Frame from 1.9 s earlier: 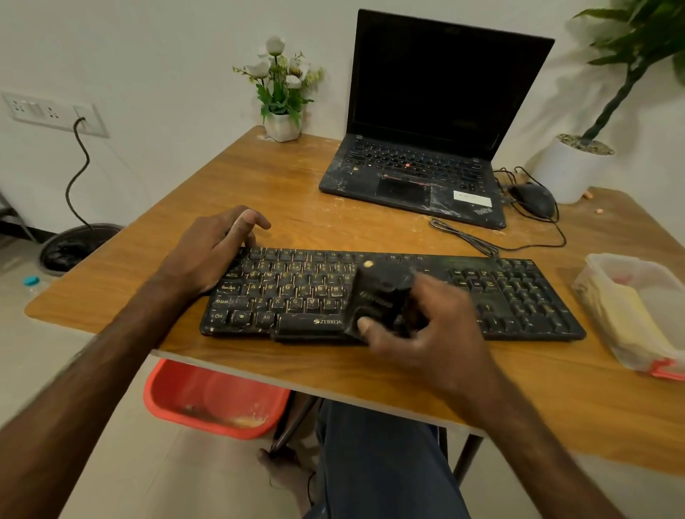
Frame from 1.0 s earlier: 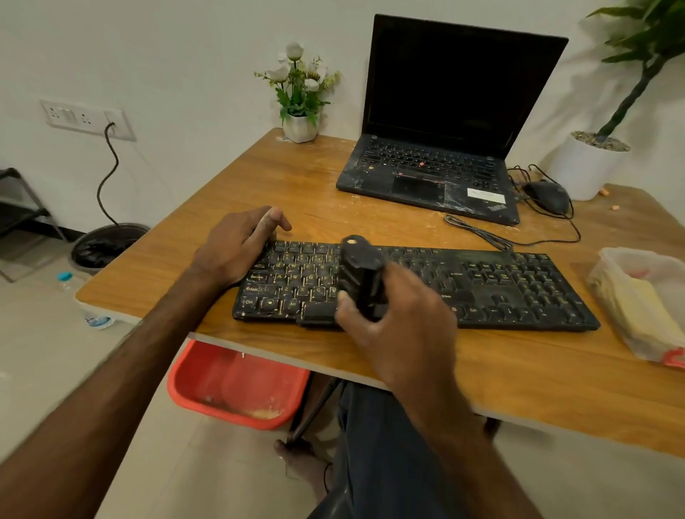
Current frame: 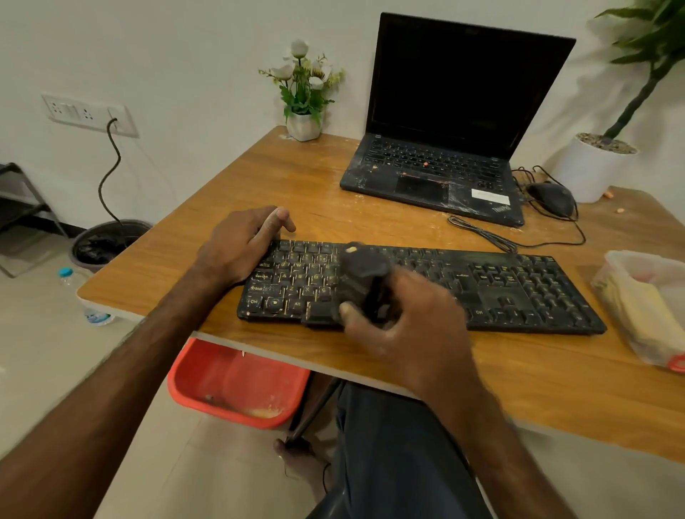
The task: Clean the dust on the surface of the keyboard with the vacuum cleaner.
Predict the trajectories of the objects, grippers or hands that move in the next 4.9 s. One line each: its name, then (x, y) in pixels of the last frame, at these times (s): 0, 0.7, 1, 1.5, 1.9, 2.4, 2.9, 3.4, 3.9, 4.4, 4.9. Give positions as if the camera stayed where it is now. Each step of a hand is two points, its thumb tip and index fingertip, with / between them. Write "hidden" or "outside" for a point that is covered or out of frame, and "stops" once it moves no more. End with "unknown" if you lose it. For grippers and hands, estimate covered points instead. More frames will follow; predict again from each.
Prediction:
small black handheld keyboard cleaner: (363, 282) (397, 251) (373, 254) (381, 229) (389, 225) (383, 239) (370, 233) (380, 216) (367, 233) (364, 232) (359, 221)
left hand: (279, 205)/(294, 229) (281, 208)/(294, 233) (281, 209)/(293, 235) (281, 208)/(292, 236) (282, 208)/(292, 236) (283, 209)/(292, 239) stops
right hand: (339, 306)/(356, 272) (383, 259)/(391, 243) (362, 274)/(370, 237) (372, 253)/(378, 214) (379, 245)/(387, 205) (378, 262)/(381, 222) (369, 253)/(369, 214) (370, 236)/(374, 200) (366, 252)/(364, 212) (361, 252)/(356, 211) (353, 242)/(352, 201)

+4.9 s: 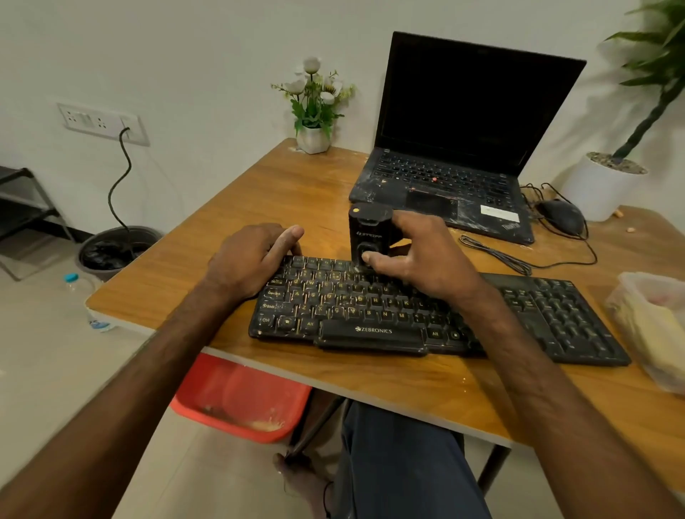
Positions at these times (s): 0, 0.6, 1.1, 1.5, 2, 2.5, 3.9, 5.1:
small black handheld keyboard cleaner: (370, 238) (373, 248) (395, 242) (399, 237) (446, 239) (451, 249) (403, 242) (372, 272)
left hand: (297, 223)/(298, 256) (310, 262)/(317, 245) (307, 250)/(314, 243) stops
right hand: (363, 259)/(363, 217) (370, 266)/(371, 227) (391, 262)/(399, 223) (391, 254)/(400, 218) (433, 250)/(452, 221) (439, 259)/(460, 232) (389, 259)/(403, 228) (362, 289)/(370, 247)

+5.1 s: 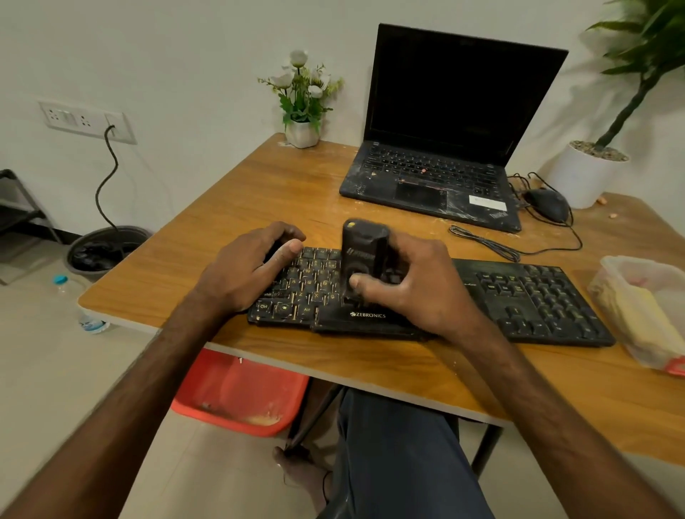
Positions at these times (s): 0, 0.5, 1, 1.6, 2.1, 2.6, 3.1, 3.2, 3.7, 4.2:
small black handheld keyboard cleaner: (363, 261) (340, 276) (364, 244) (361, 260) (361, 265) (352, 231) (356, 223) (341, 242) (334, 229) (352, 226)
right hand: (354, 278)/(361, 237) (337, 294)/(336, 247) (357, 262)/(362, 219) (353, 278)/(356, 236) (355, 287)/(357, 245) (344, 247)/(352, 211) (347, 239)/(356, 201) (337, 257)/(339, 216) (331, 247)/(330, 212) (339, 244)/(349, 205)

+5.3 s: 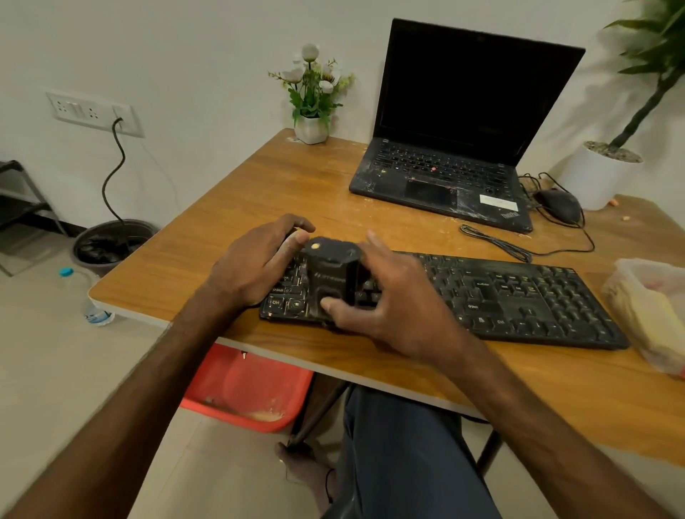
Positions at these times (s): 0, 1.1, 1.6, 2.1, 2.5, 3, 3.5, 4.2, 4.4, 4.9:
small black handheld keyboard cleaner: (332, 281) (316, 282) (378, 229) (360, 226) (343, 228) (338, 236) (353, 216) (353, 210) (337, 224) (380, 220)
left hand: (304, 226)/(312, 229) (303, 230)/(311, 229) (303, 226)/(312, 227) (304, 226)/(312, 227) (304, 226)/(312, 226) (306, 227)/(311, 227) (301, 225)/(311, 223) (289, 217)/(288, 221) (284, 222)/(288, 221) (281, 228)/(283, 238)
right hand: (325, 306)/(337, 255) (316, 305)/(320, 252) (365, 251)/(376, 212) (352, 242)/(360, 208) (337, 242)/(344, 210) (331, 254)/(331, 214) (345, 232)/(351, 193) (347, 225)/(356, 194) (329, 241)/(339, 200) (369, 234)/(379, 202)

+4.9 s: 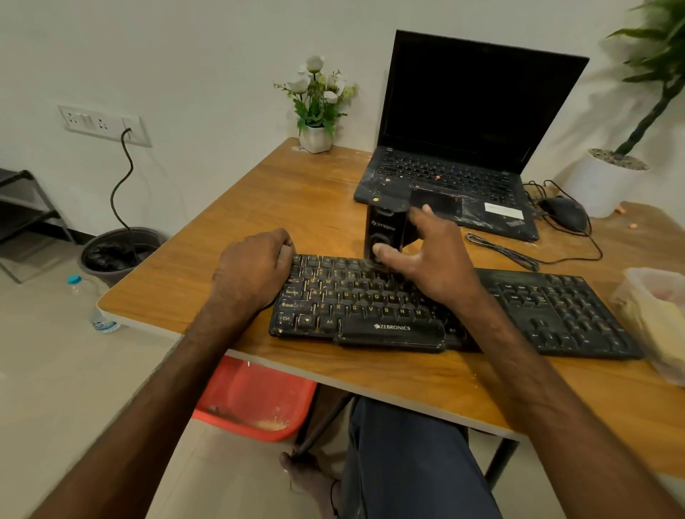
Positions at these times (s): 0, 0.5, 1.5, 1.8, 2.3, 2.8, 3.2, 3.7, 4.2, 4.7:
small black handheld keyboard cleaner: (385, 231) (383, 249) (335, 255) (354, 243) (342, 272) (349, 273) (343, 274) (293, 306) (301, 286) (272, 315)
left hand: (286, 239)/(289, 248) (286, 239)/(287, 250) (287, 239)/(285, 251) (286, 239)/(286, 251) (288, 239)/(286, 248) (286, 239)/(284, 251) (287, 239)/(285, 248) (293, 250)/(288, 249) (293, 258)/(286, 252) (290, 240)/(286, 246)
right hand: (374, 245)/(384, 213) (373, 267)/(382, 231) (330, 274)/(337, 228) (341, 265)/(350, 225) (335, 289)/(337, 245) (341, 297)/(348, 249) (332, 298)/(341, 251) (290, 326)/(294, 279) (294, 309)/(308, 274) (265, 333)/(277, 292)

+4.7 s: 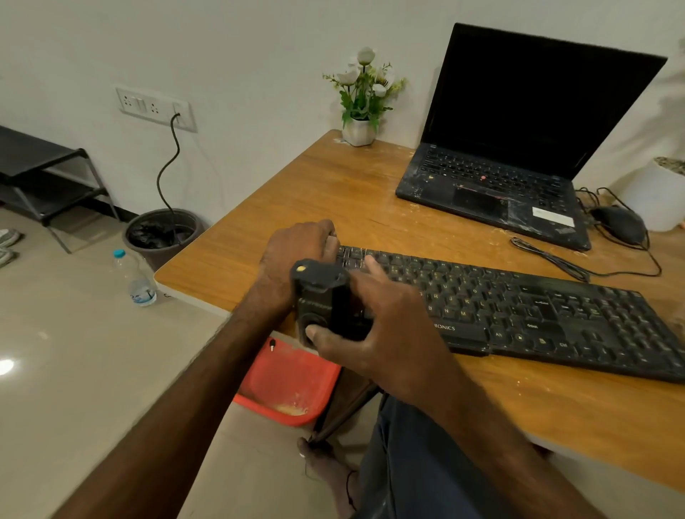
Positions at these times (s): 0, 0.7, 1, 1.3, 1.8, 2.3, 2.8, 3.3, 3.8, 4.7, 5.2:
small black handheld keyboard cleaner: (321, 301) (372, 281) (373, 263) (335, 267) (343, 264) (363, 249) (346, 247) (372, 254) (368, 235) (355, 234) (367, 236)
left hand: (334, 230)/(329, 235) (332, 232)/(329, 238) (330, 230)/(325, 244) (332, 243)/(328, 246) (319, 249)/(317, 243) (333, 232)/(328, 243) (335, 241)/(322, 253) (336, 233)/(330, 242) (342, 240)/(331, 243) (339, 237)/(334, 248) (337, 234)/(331, 245)
right hand: (314, 317)/(326, 279) (361, 299)/(382, 274) (356, 281)/(377, 264) (325, 282)/(349, 263) (333, 288)/(363, 264) (351, 270)/(366, 231) (337, 264)/(348, 227) (363, 272)/(370, 234) (357, 248)/(370, 218) (344, 252)/(356, 190) (357, 253)/(365, 194)

